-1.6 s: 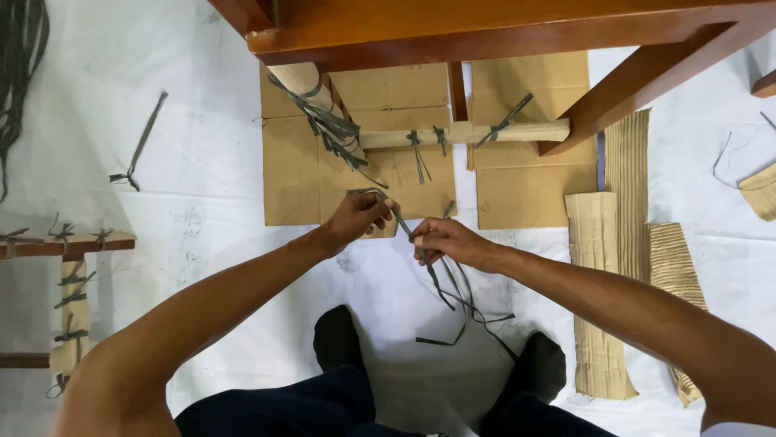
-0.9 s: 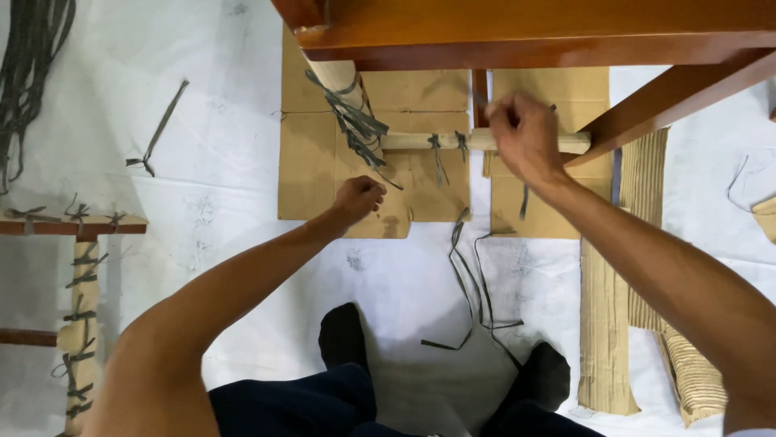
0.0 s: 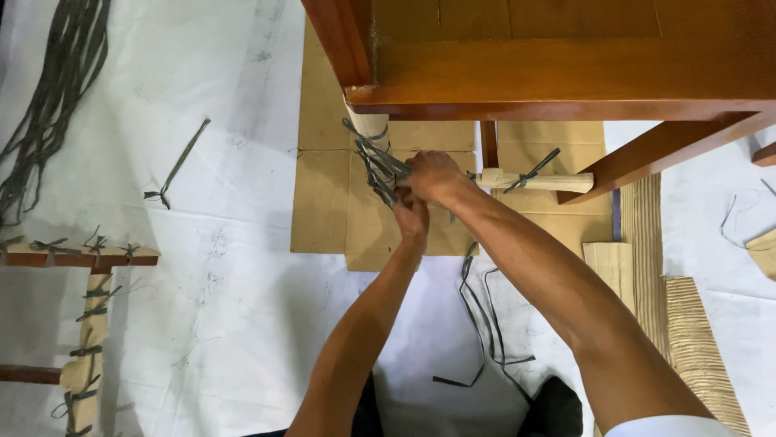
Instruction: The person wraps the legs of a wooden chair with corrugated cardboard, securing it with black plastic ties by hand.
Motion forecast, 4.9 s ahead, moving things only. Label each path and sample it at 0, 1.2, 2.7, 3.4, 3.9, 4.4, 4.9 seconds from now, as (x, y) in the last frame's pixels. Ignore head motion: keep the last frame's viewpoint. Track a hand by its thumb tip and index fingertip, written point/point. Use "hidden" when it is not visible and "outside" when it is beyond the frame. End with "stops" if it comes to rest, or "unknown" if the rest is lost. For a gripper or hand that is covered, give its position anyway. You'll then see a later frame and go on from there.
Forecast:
black plastic tie: (406, 185) (406, 187) (407, 188) (424, 202) (418, 190) stops
left hand: (412, 192)/(406, 183) (420, 143)/(419, 136) (408, 194)/(406, 200) (417, 230)/(423, 242) (416, 185)/(413, 209) (406, 195)/(413, 182) (410, 181)/(415, 200)
right hand: (418, 179)/(425, 186) (408, 200)/(405, 205) (415, 183)/(414, 183) (417, 167)/(419, 181) (424, 196)/(423, 199) (421, 188)/(419, 189) (419, 185)/(426, 190)

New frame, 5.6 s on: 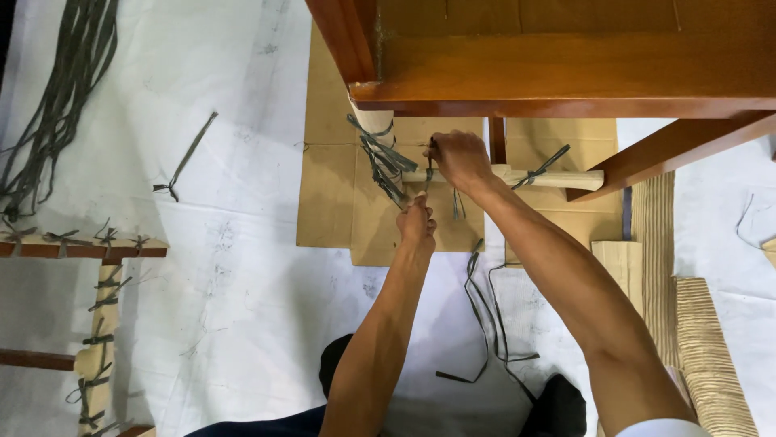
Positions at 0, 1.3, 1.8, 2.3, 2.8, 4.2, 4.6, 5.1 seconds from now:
black plastic tie: (429, 174) (416, 174) (417, 175) (416, 179) (416, 190) (412, 183) (416, 177) (423, 175)
left hand: (422, 191)/(421, 202) (417, 180)/(415, 194) (412, 190)/(414, 184) (416, 193)/(411, 185) (414, 187)/(413, 185) (410, 185)/(407, 200) stops
right hand: (429, 151)/(438, 150) (425, 169)/(420, 172) (424, 172)/(422, 175) (424, 177)/(422, 175) (421, 186)/(415, 176) (421, 175)/(428, 180) (430, 168)/(430, 168) (437, 166)/(433, 162)

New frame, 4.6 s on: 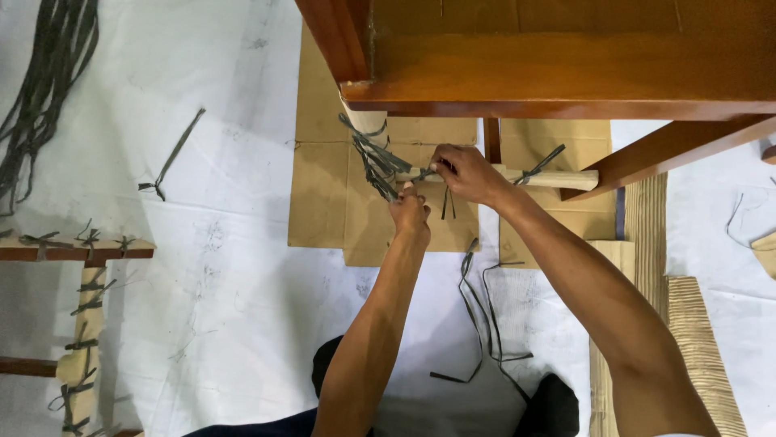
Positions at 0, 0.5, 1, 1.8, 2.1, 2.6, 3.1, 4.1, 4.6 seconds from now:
black plastic tie: (423, 174) (433, 171) (442, 195) stops
black plastic tie: (495, 318) (495, 318) (492, 316) (580, 314) (573, 266) (556, 244) (562, 240) (582, 174) (557, 190)
left hand: (409, 182)/(404, 195) (411, 182)/(407, 194) (464, 268)/(450, 268) (531, 213)/(539, 202) (519, 169)/(533, 162) (527, 170)/(502, 166) (528, 178)/(501, 162) (534, 175)/(533, 177) (514, 162)/(512, 155)
right hand: (436, 165)/(436, 165) (443, 164)/(440, 159) (525, 239)/(529, 241) (537, 228)/(518, 239) (533, 204)/(518, 203) (526, 190)/(514, 195) (528, 191)/(519, 202) (535, 123)/(523, 130) (519, 214)/(521, 193)

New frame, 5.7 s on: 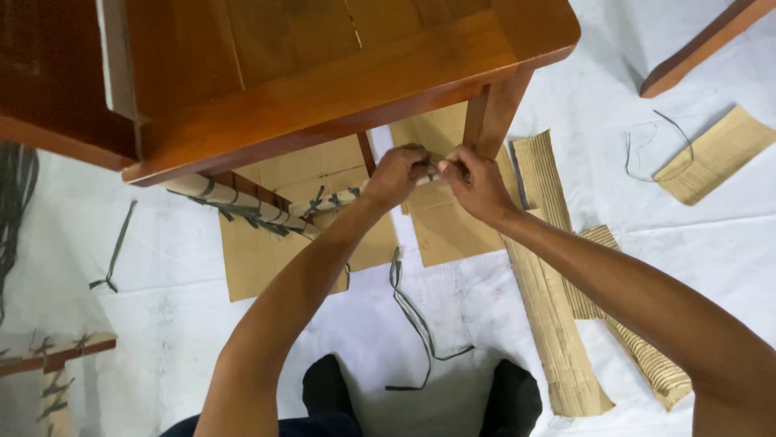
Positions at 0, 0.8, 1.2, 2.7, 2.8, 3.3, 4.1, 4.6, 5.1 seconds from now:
left hand: (428, 168)/(429, 171) (436, 149)/(433, 154) (436, 168)/(428, 175) (432, 172)/(435, 165) (433, 171)/(435, 164) (432, 165)/(439, 166) (435, 167)/(431, 171) (430, 176)/(429, 171) (429, 174)/(425, 175)
right hand: (444, 167)/(446, 169) (440, 171)/(438, 176) (442, 179)/(442, 179) (444, 201)/(432, 190) (441, 196)/(429, 190) (440, 179)/(443, 184) (445, 174)/(441, 176) (440, 177)/(439, 178) (434, 176)/(436, 177)

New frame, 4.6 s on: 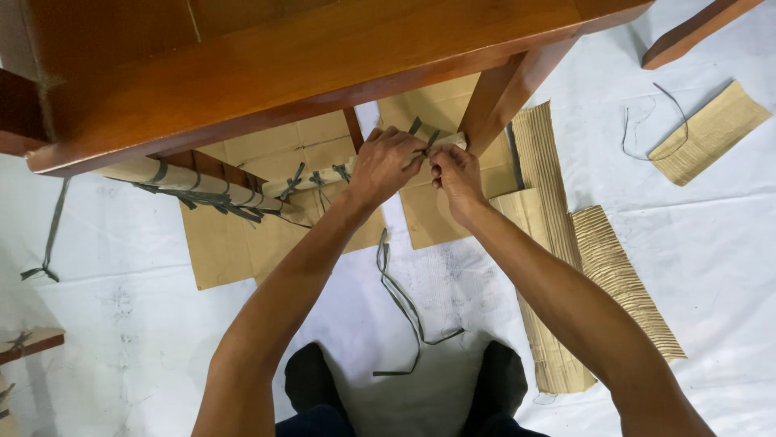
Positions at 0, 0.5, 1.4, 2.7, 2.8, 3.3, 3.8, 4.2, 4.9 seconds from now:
black plastic tie: (429, 146) (427, 147) (429, 163) (425, 182) stops
black plastic tie: (411, 305) (411, 305) (411, 305) (421, 303) (421, 297) (447, 276) (467, 212) (420, 189) (435, 162)
black plastic tie: (412, 325) (412, 325) (412, 325) (414, 327) (414, 315) (412, 317) (400, 345) stops
left hand: (421, 156)/(419, 151) (419, 153)/(415, 155) (412, 156)/(407, 156) (348, 293)/(355, 280) (363, 289)/(382, 272) (406, 301)/(408, 273) (409, 199)/(409, 184) (420, 144)/(422, 133) (424, 142)/(420, 141)
right hand: (432, 156)/(430, 158) (425, 155)/(426, 157) (441, 176)/(437, 178) (414, 282)/(418, 279) (416, 271)/(417, 266) (438, 265)/(436, 267) (471, 195)/(465, 195) (429, 153)/(422, 152) (434, 177)/(424, 179)

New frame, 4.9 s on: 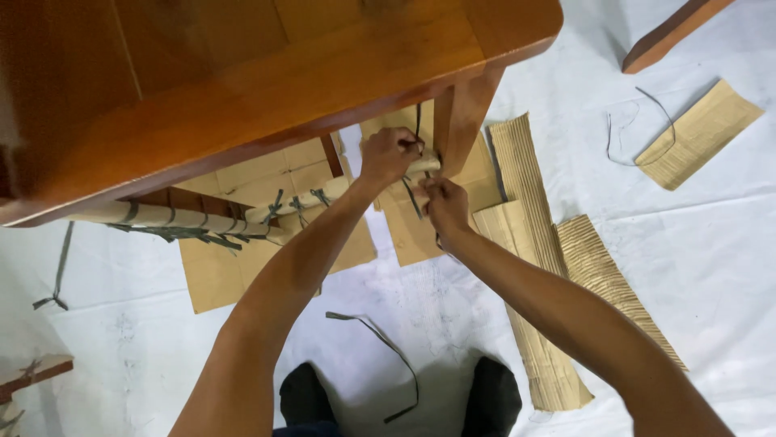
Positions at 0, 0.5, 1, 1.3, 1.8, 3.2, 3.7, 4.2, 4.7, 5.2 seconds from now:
black plastic tie: (426, 170) (406, 150) (414, 156) (422, 168) (418, 174) (424, 177) (424, 184) (420, 186) (446, 174) (424, 170)
left hand: (418, 148)/(415, 147) (410, 165)/(410, 158) (413, 140)/(407, 129) (419, 142)/(409, 144) (407, 153)/(409, 148) (433, 172)/(437, 170) (409, 134)/(404, 135) (406, 135)/(403, 138) (439, 182)/(437, 179) (410, 153)/(424, 155)
right hand: (430, 183)/(421, 185) (416, 119)/(399, 131) (411, 175)/(400, 189) (425, 195)/(420, 181) (411, 192)/(409, 177) (431, 186)/(426, 177) (433, 212)/(429, 206) (431, 209)/(422, 205) (442, 161)/(438, 166) (432, 169)/(429, 177)

